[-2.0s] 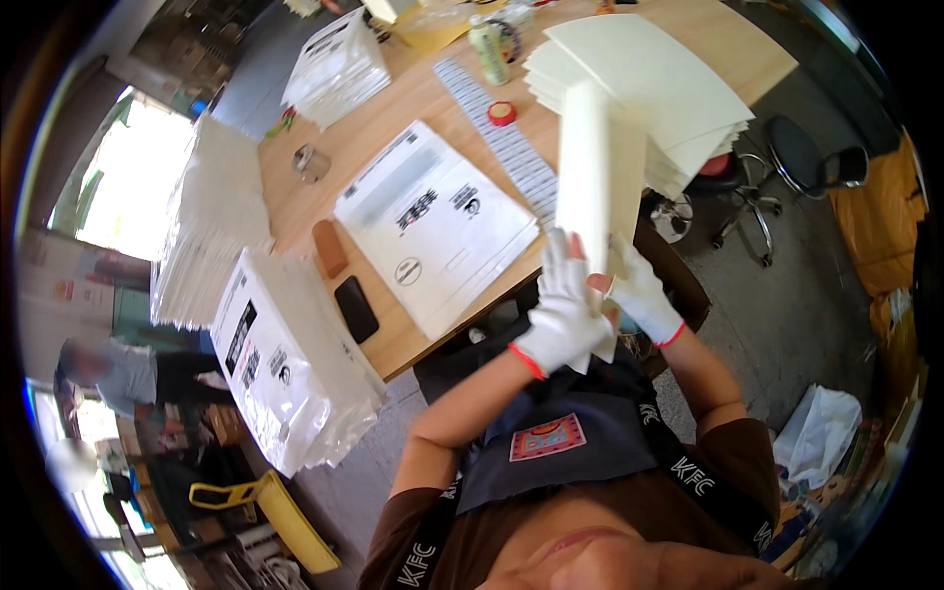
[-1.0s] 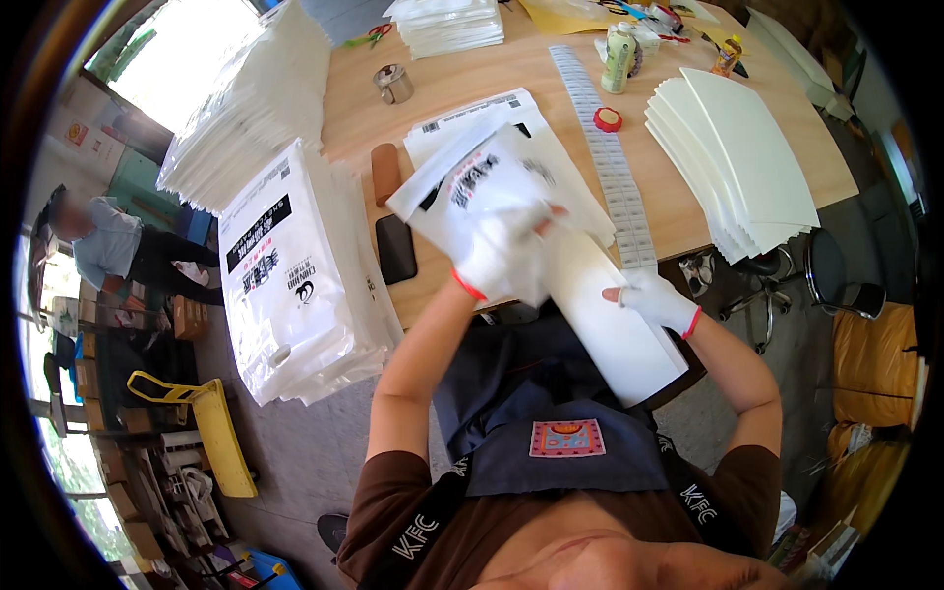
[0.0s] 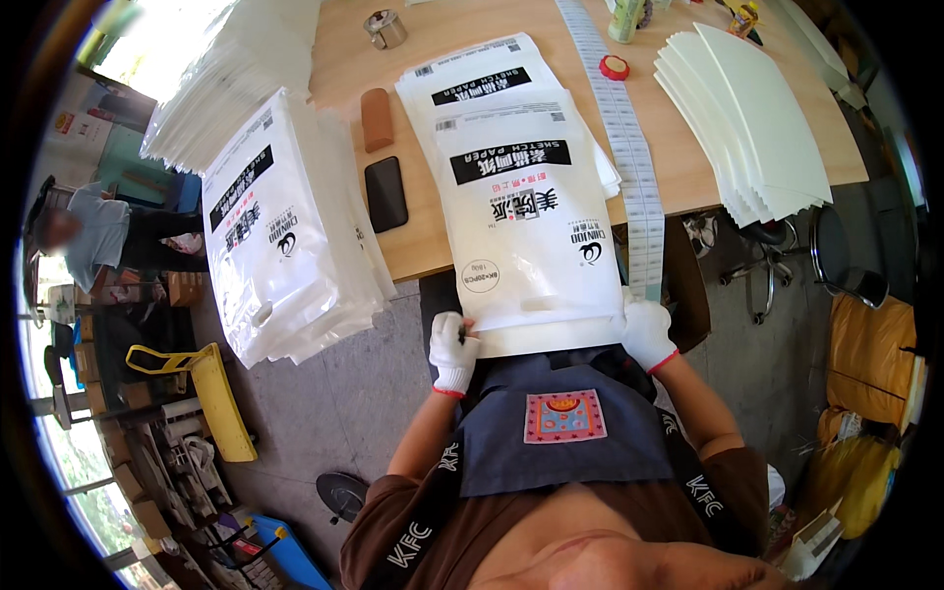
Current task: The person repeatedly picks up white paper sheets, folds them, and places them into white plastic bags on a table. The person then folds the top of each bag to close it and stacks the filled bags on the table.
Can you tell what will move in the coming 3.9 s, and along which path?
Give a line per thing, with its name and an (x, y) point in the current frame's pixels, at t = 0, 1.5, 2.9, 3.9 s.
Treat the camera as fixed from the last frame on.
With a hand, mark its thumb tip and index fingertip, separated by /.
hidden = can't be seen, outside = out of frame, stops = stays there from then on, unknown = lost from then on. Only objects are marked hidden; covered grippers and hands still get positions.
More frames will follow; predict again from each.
white printed plastic bag: (527, 214) (522, 206) (528, 239) (273, 199)
long strip of sticker labels: (630, 155) (637, 183) (622, 130) (622, 130)
left hand: (475, 334)/(469, 327) (635, 277)/(636, 276) (504, 351)/(505, 353) (227, 350)/(213, 333)
right hand: (616, 312)/(629, 303) (659, 298)/(668, 290) (450, 166)/(457, 163) (390, 226)/(395, 233)

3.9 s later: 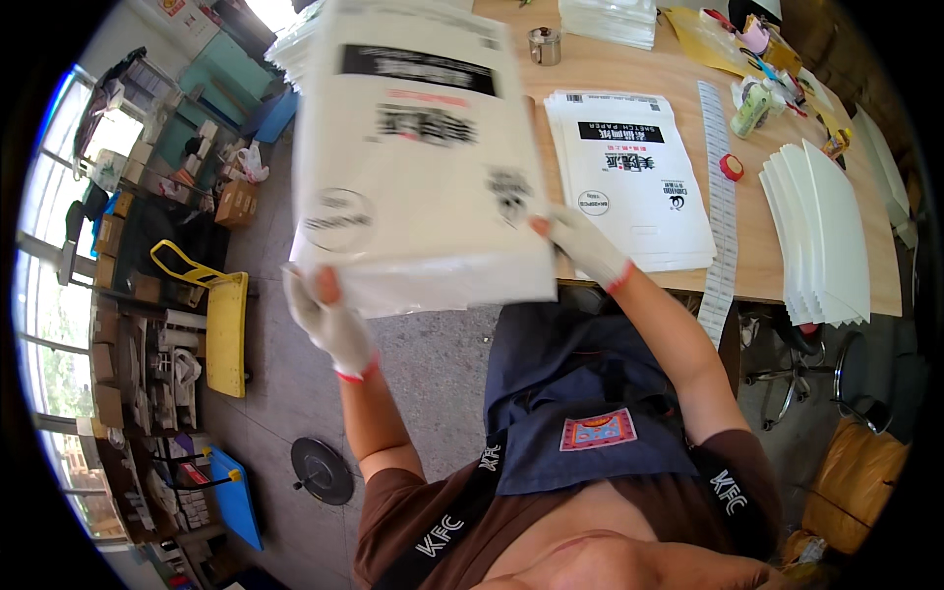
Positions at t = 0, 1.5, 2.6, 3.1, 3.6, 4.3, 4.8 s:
bundle of cream paper sheets: (836, 229) (808, 285) (694, 273) (675, 336) (644, 297) hidden hidden
white printed plastic bag: (420, 150) (393, 172) stops
white printed plastic bag: (630, 174) (630, 174) (621, 168) (664, 203) (630, 239) (621, 315) (620, 250)
left hand: (323, 272)/(311, 249) (771, 283)/(773, 286) (624, 197)/(631, 191) (705, 289)/(718, 287) (646, 332)/(649, 332) (541, 423)/(534, 422) (542, 373)/(535, 371)
right hand: (530, 222)/(525, 231) (783, 342)/(792, 320) (711, 319)/(715, 308) (690, 273)/(679, 280) (681, 332)/(687, 317) (667, 432)/(676, 434) (691, 377)/(691, 380)

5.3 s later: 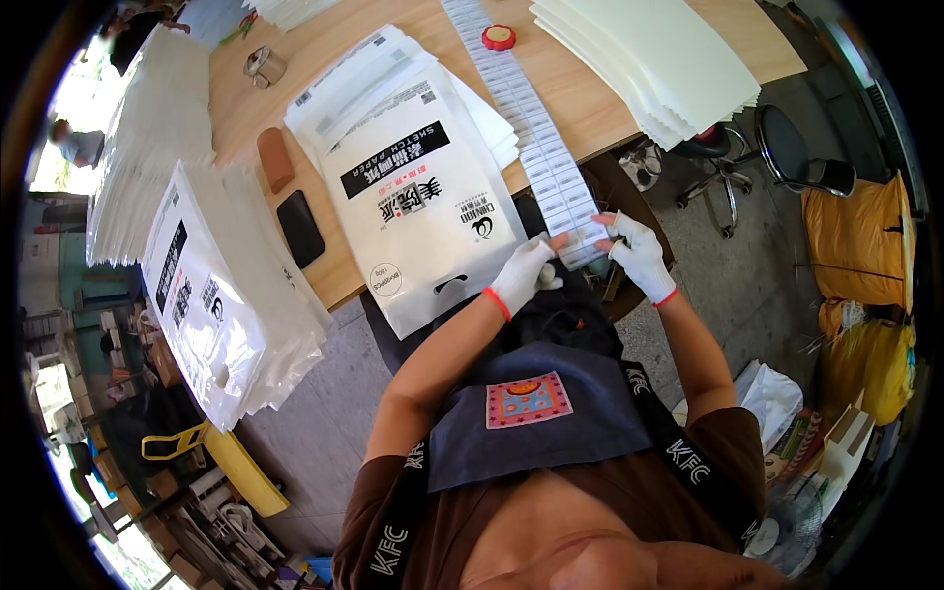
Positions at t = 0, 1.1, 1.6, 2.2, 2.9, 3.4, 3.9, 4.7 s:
bundle of cream paper sheets: (664, 52) (664, 52) (664, 52) (664, 52) (664, 52) (657, 39) (656, 38) (585, 122)
white printed plastic bag: (417, 202) (434, 228) (433, 236) (411, 243) (192, 294) stops
long strip of sticker labels: (538, 140) (515, 97) stops
left hand: (563, 245)/(564, 244) (441, 334)/(440, 327) (460, 349)/(460, 349) (386, 337)/(394, 325) (203, 394)/(195, 384) (390, 333)/(385, 321) (587, 155)/(594, 149) (594, 272)/(581, 193)
right hand: (604, 244)/(599, 226) (406, 199)/(402, 204) (347, 188)/(350, 183) (523, 279)/(524, 283) (241, 278)/(269, 278) (691, 137)/(688, 116) (708, 121)/(712, 120) (586, 201)/(590, 184)

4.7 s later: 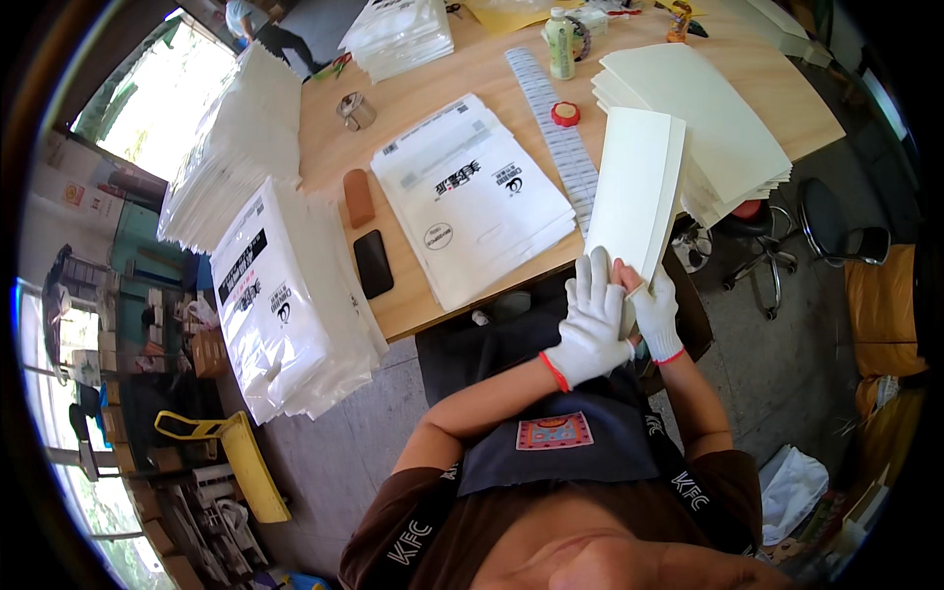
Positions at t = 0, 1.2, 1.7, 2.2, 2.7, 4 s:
bundle of cream paper sheets: (634, 199) (577, 310) (541, 355) hidden hidden hidden
white printed plastic bag: (472, 196) (478, 196) (473, 255) (499, 304) (476, 266) (487, 276)
left hand: (628, 335)/(620, 262) (568, 276)/(577, 269) (543, 326)/(533, 330) (466, 431)/(460, 428) (435, 378)/(431, 380) (471, 377)/(471, 376)
right hand: (624, 270)/(630, 255) (522, 257)/(518, 249) (558, 302)/(562, 282) (613, 391)/(620, 382) (582, 343)/(587, 349) (581, 321)/(593, 329)

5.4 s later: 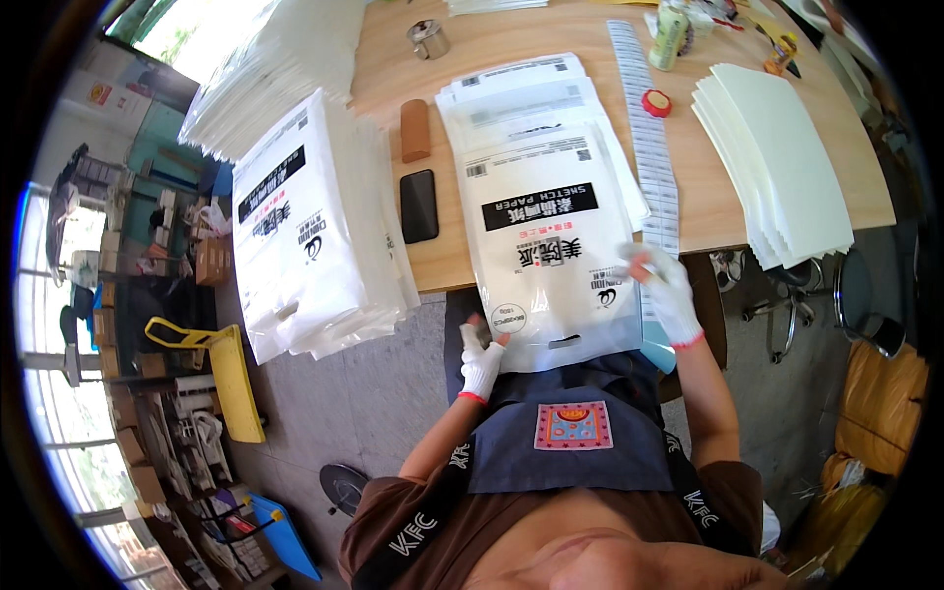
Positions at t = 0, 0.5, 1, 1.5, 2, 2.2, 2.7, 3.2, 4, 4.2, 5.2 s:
bundle of cream paper sheets: (782, 158) (782, 158) (782, 158) (782, 158) (782, 158) (782, 158) (793, 170) (744, 256) (661, 256) (604, 252) (569, 280)
white printed plastic bag: (549, 248) (551, 252) (545, 253) (449, 221) (289, 210) stops
white printed plastic bag: (524, 106) (524, 106) (524, 106) (524, 106) (524, 106) (524, 106) (524, 106) (524, 106) (541, 152) (551, 143) (550, 216)
left hand: (504, 335)/(478, 319) (520, 354)/(524, 349) (513, 352)/(515, 352) (396, 325)/(385, 331) (260, 319)/(261, 312) (348, 344)/(355, 341) (581, 280)/(584, 272) (694, 249)/(696, 248) (546, 208)/(544, 200) (531, 161)/(534, 157) (586, 299)/(590, 294)
right hand: (630, 269)/(631, 268) (487, 171)/(491, 173) (531, 178)/(533, 176) (555, 289)/(540, 282) (373, 220)/(389, 241) (529, 245)/(529, 247) (794, 253)/(793, 238) (764, 320)/(776, 288) (677, 301)/(674, 298) (632, 298)/(648, 295) (610, 320)/(622, 295)

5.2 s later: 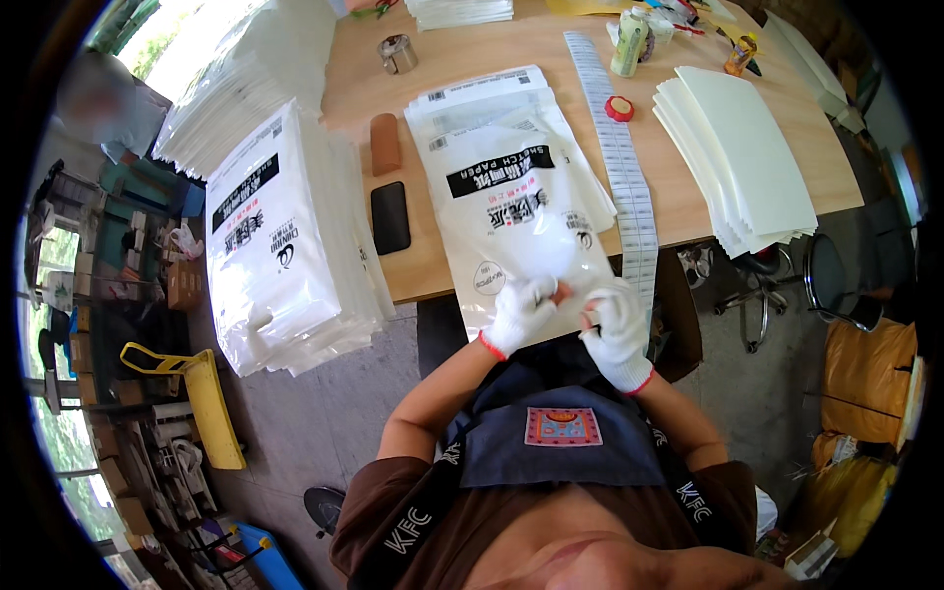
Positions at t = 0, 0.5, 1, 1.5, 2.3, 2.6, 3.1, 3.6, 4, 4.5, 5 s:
bundle of cream paper sheets: (538, 280) (523, 391) hidden hidden hidden hidden hidden hidden hidden hidden hidden
white printed plastic bag: (516, 218) (522, 277) (508, 297) (495, 235) (501, 235) (508, 234) (508, 226) (508, 226) (507, 229) (516, 268) (514, 267)
long strip of sticker labels: (630, 180) (630, 180) (630, 180) (630, 180) (630, 180) (643, 213) (645, 200) (639, 201) (614, 162) stops
left hand: (557, 299)/(560, 294) (446, 377)/(440, 381) (473, 411)/(461, 411) (435, 333)/(442, 322) (446, 316)/(435, 310) (463, 327)/(467, 322) (602, 291)/(609, 289) (622, 295)/(618, 280) (466, 318)/(467, 314) (494, 367)/(490, 369) (494, 364)/(492, 358)
right hand: (581, 316)/(591, 291) (603, 365)/(612, 361) (604, 397)/(613, 399) (556, 270)/(547, 271) (574, 317)/(571, 316) (648, 296)/(648, 290) (658, 300)/(656, 280) (684, 301)/(691, 298) (578, 277)/(575, 276) (448, 196)/(446, 199) (460, 174)/(456, 165)

